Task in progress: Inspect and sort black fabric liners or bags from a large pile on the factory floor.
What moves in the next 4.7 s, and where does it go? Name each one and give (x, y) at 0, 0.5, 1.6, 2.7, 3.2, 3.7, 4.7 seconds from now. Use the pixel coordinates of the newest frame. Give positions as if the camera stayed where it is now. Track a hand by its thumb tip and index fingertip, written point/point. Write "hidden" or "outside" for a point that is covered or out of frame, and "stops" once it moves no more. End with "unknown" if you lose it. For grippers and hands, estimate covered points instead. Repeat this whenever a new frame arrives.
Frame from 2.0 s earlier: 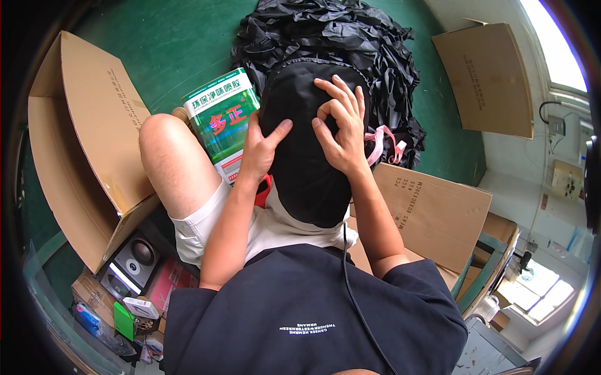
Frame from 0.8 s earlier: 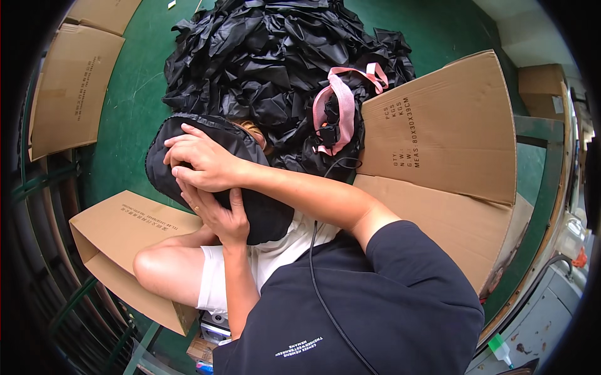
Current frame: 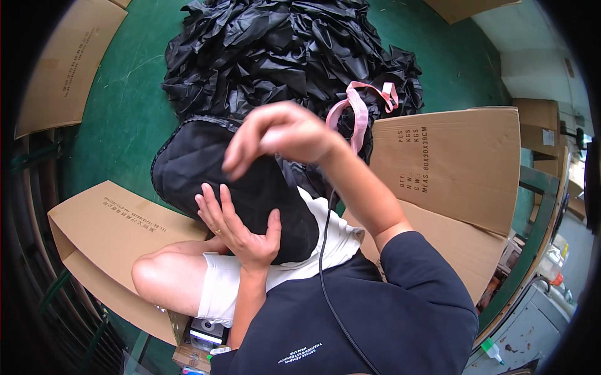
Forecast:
stack of black fabric liners: (230, 186) (214, 176) (161, 267) stops
black fabric liner: hidden (299, 86) (236, 192) (196, 284) (214, 257) (220, 302) (234, 286)
left hand: (273, 209)/(222, 186) (275, 213)/(227, 190) (233, 244)/(188, 245) (211, 322)/(190, 276) (171, 264)/(164, 256) (176, 294)/(201, 287) (199, 261)/(197, 252)
right hand: (267, 143)/(256, 151) (298, 85)/(307, 81) (275, 114)/(250, 116) (197, 260)/(169, 242) (223, 235)/(201, 205) (213, 286)/(187, 271) (220, 272)/(218, 274)

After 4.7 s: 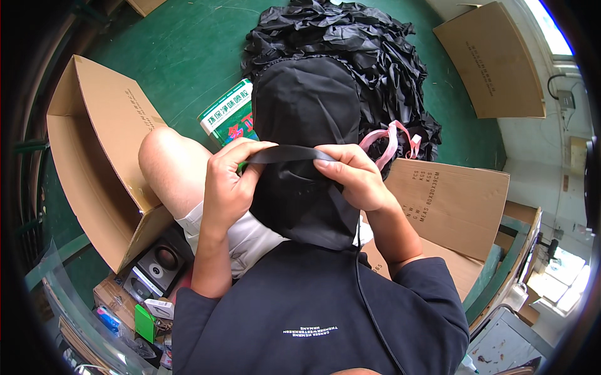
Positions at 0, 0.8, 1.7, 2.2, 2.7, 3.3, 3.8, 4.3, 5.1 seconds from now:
black fabric liner: (300, 192) (295, 187) (308, 110) (309, 126) (304, 129) (308, 126) (307, 119) (300, 116) (300, 115)
left hand: (267, 158)/(274, 147) (195, 170)/(229, 163) (240, 66)/(251, 66) (249, 97)/(255, 104) (261, 146)/(251, 138) (323, 148)/(313, 116) (328, 165)/(320, 133) (326, 164)/(314, 138) (327, 164)/(315, 140)
right hand: (318, 161)/(300, 170) (358, 136)/(349, 144) (346, 49)/(350, 46) (351, 98)/(351, 94) (346, 133)/(352, 122) (334, 138)/(338, 132) (336, 130)/(344, 127) (322, 132)/(325, 129) (325, 141)/(328, 138)

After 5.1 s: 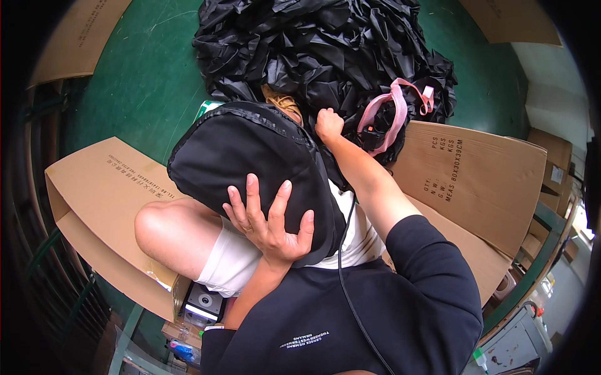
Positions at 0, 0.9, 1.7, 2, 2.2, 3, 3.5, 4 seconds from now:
black fabric liner: (252, 171) (252, 184) (245, 197) stops
black fabric liner: (325, 105) (344, 98) (365, 164) (346, 191) (345, 175) (437, 287) (293, 276) (269, 270)
left hand: (307, 210)/(286, 184) (314, 202)/(298, 176) (312, 203)/(298, 184) (312, 203)/(299, 184) (317, 206)/(299, 186) (362, 267)/(374, 259) (203, 252)/(225, 233) (223, 238)/(215, 234)
right hand: (323, 120)/(325, 115) (353, 82)/(358, 81) (472, 145)/(494, 154) (437, 184)/(448, 160) (420, 188)/(423, 163) (541, 280)/(544, 270) (347, 193)/(344, 185) (251, 208)/(255, 202)

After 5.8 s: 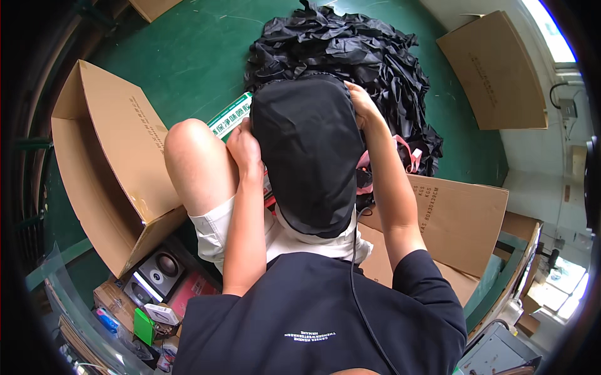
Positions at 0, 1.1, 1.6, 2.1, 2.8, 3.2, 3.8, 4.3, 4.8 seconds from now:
black fabric liner: (308, 150) (308, 149) (306, 151) (308, 148) (322, 153) (318, 157) (324, 145) (311, 141) (300, 140)
left hand: (246, 119)/(255, 117) (252, 140)/(264, 141) (246, 132)/(262, 131) (268, 130)/(272, 123) (310, 103)/(274, 73) (341, 123)/(326, 80) (335, 178)/(327, 136) (325, 215)/(315, 180) (322, 221)/(311, 184)
right hand: (334, 88)/(331, 86) (356, 101)/(354, 114) (353, 128)/(350, 129) (343, 129)/(335, 127) (347, 138)/(340, 140) (342, 138)/(335, 136) (372, 131)/(367, 140) (358, 122)/(356, 125) (315, 122)/(321, 127)

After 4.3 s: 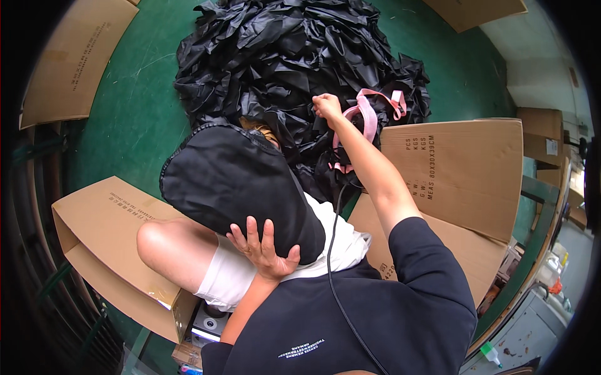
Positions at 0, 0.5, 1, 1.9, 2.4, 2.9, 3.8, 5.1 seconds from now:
black fabric liner: (239, 189) (230, 193) (233, 194) (170, 268) stops
black fabric liner: hidden (268, 114) (300, 102) (296, 299) (243, 280) (248, 318) (256, 291) (248, 294)
left hand: (296, 246)/(268, 220) (295, 253)/(265, 227) (299, 239)/(275, 213) (236, 280)/(236, 284) (189, 292)/(208, 299) (144, 301)/(184, 302) (228, 272)/(217, 262) (165, 297)/(188, 288)
right hand: (313, 98)/(313, 102) (271, 120)/(282, 120) (318, 82)/(321, 90) (268, 204)/(266, 228) (270, 244)/(259, 210) (310, 266)/(285, 252) (263, 282)/(256, 267) (319, 230)/(303, 225)

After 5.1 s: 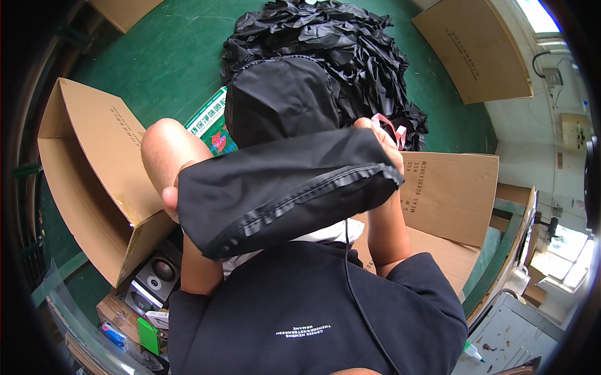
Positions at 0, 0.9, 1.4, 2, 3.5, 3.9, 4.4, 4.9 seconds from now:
black fabric liner: (286, 192) (285, 127) (290, 132) (288, 134) (281, 134) (283, 127) (283, 126) (289, 127)
left hand: (156, 191)/(204, 179) (218, 86)/(225, 84) (221, 115)/(225, 113) (255, 152)/(238, 142) (325, 122)/(303, 80) (317, 126)/(285, 82) (316, 128)/(285, 87) (310, 125)/(282, 84)
right hand: (381, 138)/(364, 138) (324, 74)/(311, 62) (337, 88)/(334, 83) (339, 118)/(342, 108) (297, 81)/(301, 73) (244, 111)/(251, 106) (245, 107)/(254, 104) (245, 108)/(257, 106)

